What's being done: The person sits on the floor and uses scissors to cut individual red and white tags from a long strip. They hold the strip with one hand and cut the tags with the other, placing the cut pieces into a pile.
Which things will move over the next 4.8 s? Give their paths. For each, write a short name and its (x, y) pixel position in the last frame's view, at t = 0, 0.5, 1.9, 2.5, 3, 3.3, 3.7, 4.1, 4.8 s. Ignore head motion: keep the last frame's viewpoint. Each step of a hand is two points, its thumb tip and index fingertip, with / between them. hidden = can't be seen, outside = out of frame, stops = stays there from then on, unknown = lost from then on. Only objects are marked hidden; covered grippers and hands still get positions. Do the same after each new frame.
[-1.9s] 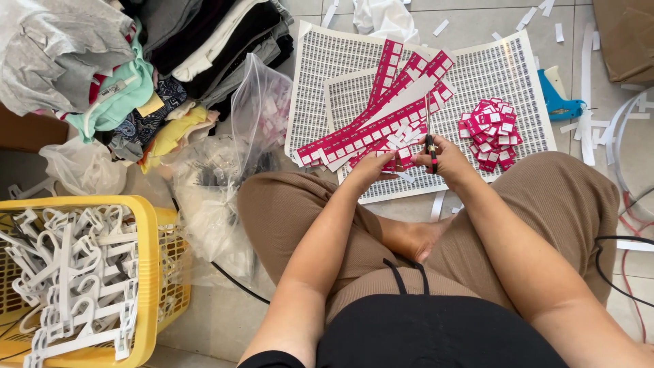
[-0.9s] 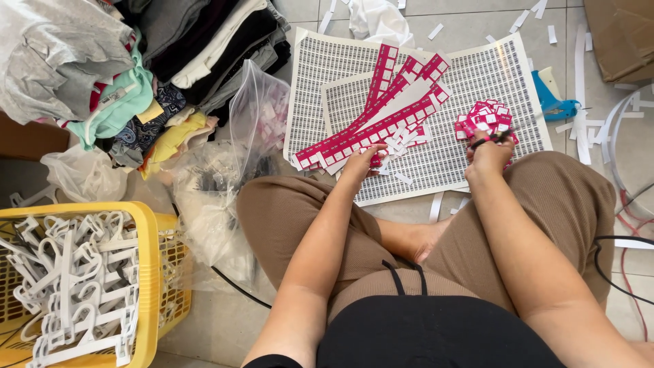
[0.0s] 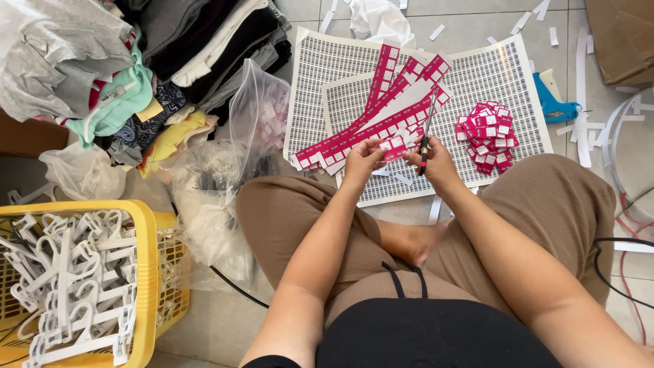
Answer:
scissors with black and pink handles: (426, 139) (402, 160) stops
short red and white tag strip: (394, 147) (381, 144) (388, 145) stops
left hand: (384, 150)/(381, 141) (370, 136)/(365, 130) (388, 145)/(378, 129) stops
right hand: (405, 154)/(416, 142) (389, 173)/(393, 162) stops

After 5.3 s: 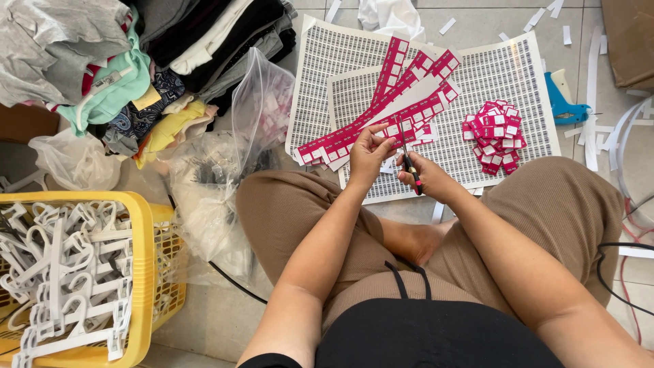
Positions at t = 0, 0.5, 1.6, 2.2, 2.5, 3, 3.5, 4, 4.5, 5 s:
short red and white tag strip: (394, 139) (395, 138) (406, 139) (405, 139) (408, 141) (407, 141) (410, 142) (409, 143) (400, 149) (395, 152)
left hand: (391, 138)/(384, 123) (392, 139)/(385, 124) (398, 145)/(392, 130) (398, 144)/(392, 129) (401, 148)/(396, 131) (400, 148)/(395, 131) (403, 149)/(397, 132) (401, 151)/(396, 134) (397, 139)/(398, 125) (390, 151)/(406, 130)
right hand: (396, 175)/(398, 164) (395, 173)/(398, 166) (395, 174)/(399, 164) (395, 175)/(401, 167) (395, 172)/(400, 162) (395, 173)/(402, 165) (396, 172)/(404, 163) (396, 172)/(403, 163) (395, 173)/(397, 170) (395, 175)/(401, 180)

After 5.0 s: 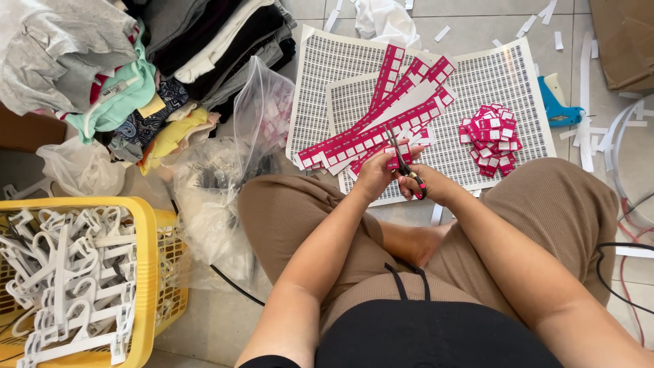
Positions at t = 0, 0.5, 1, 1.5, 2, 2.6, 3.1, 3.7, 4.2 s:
scissors with black and pink handles: (402, 164) (404, 163) (435, 141) (441, 149) (414, 154) (409, 151) stops
short red and white tag strip: (396, 156) (370, 150) (393, 151) hidden hidden hidden hidden hidden hidden
left hand: (391, 155)/(407, 135) (357, 145)/(367, 134) (394, 147)/(398, 154) (416, 142)/(410, 134) (347, 152)/(339, 133) (345, 161)/(340, 141) (367, 172)/(355, 136) (363, 169)/(349, 129) (363, 166)/(344, 128)
right hand: (396, 178)/(402, 184) (399, 178)/(402, 178) (416, 151)/(425, 140) (425, 143)/(434, 146) (402, 166)/(411, 160) (396, 167)/(406, 160) stops

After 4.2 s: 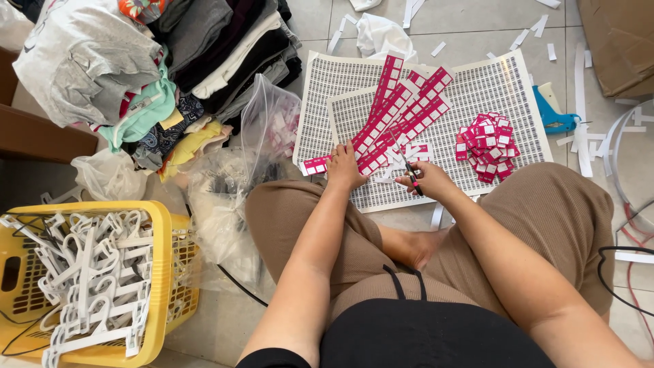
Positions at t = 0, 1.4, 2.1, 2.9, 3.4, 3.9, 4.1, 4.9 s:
scissors with black and pink handles: (408, 166) (407, 166) (428, 150) (454, 132) (438, 142) (439, 145) (439, 144) (398, 172)
long red tag strip with white back: hidden (367, 102) (392, 124) (406, 147) (424, 146) (420, 146) (421, 145) (382, 168)
long red and white tag strip: (375, 126) (388, 123) (408, 157) (394, 203) (402, 166) (396, 163) (376, 130) (361, 129)
left hand: (366, 178)/(347, 142) (350, 150)/(349, 143) (381, 165)/(379, 152) (400, 176)/(401, 173) (399, 197)/(387, 172) (386, 183)/(385, 175) (347, 161)/(346, 155) (380, 146)/(398, 159)
right hand: (396, 180)/(405, 174) (395, 181)/(404, 174) (410, 156)/(419, 151) (429, 142)/(436, 135) (415, 162)/(425, 146) (414, 164)/(425, 149) (418, 163)/(428, 149) (383, 196)/(387, 174)

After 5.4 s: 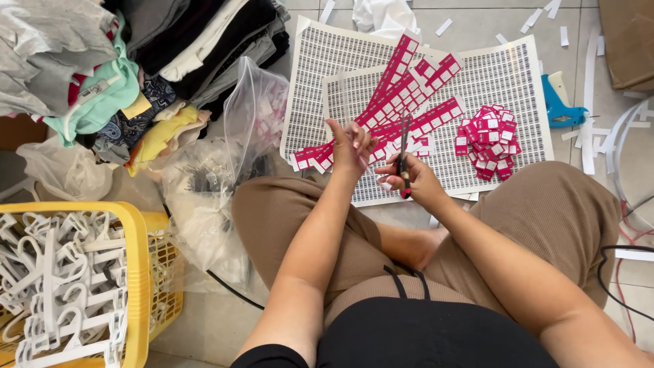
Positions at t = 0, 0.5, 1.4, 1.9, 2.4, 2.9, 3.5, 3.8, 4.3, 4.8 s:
scissors with black and pink handles: (403, 157) (397, 165) (421, 138) (397, 159) stops
long red tag strip with white back: (361, 153) (329, 150) (332, 176) (306, 154) (319, 156) (320, 158) stops
left hand: (322, 122)/(354, 133) (295, 122)/(314, 132) (398, 176)/(386, 149) (361, 133)/(348, 119) (376, 140)/(365, 125) (378, 142)/(368, 127) (379, 142)/(369, 128) (379, 141)/(369, 127) (380, 142)/(370, 127) (387, 139)/(375, 131)
right hand: (386, 179)/(389, 162) (390, 193)/(388, 174) (400, 161)/(406, 144) (383, 179)/(388, 159) (389, 179)/(382, 164) (390, 178)/(383, 162) (390, 178)/(384, 163) (390, 178)/(385, 167) (388, 181)/(389, 171) (388, 181)/(391, 169)

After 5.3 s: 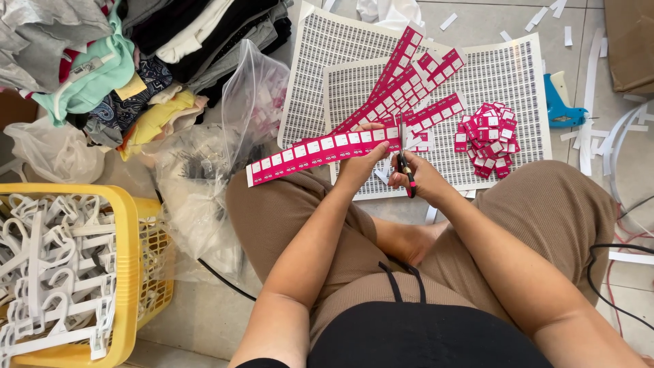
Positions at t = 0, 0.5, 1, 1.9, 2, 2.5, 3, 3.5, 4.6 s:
scissors with black and pink handles: (402, 156) (402, 157) (404, 157) (405, 156) (405, 155) (399, 156) (423, 139) (402, 152) (395, 158)
long red tag strip with white back: (325, 150) (325, 152) (327, 151) (327, 151) (325, 151) (311, 154) (343, 144) (330, 144) (333, 141)
left hand: (389, 142)/(381, 127) (389, 143)/(380, 128) (403, 140)/(380, 130) (392, 149)/(385, 132) (392, 149)/(381, 134) (374, 128)/(379, 132) (391, 162)/(388, 136) (381, 139)/(363, 114) (394, 132)/(383, 131)
right hand: (390, 177)/(393, 166) (386, 180)/(392, 168) (387, 179)/(395, 167) (391, 174)/(397, 169) (392, 169)/(396, 168) (384, 174)/(389, 165) (402, 156)/(411, 144) (386, 170)/(392, 148) (383, 182)/(382, 155)

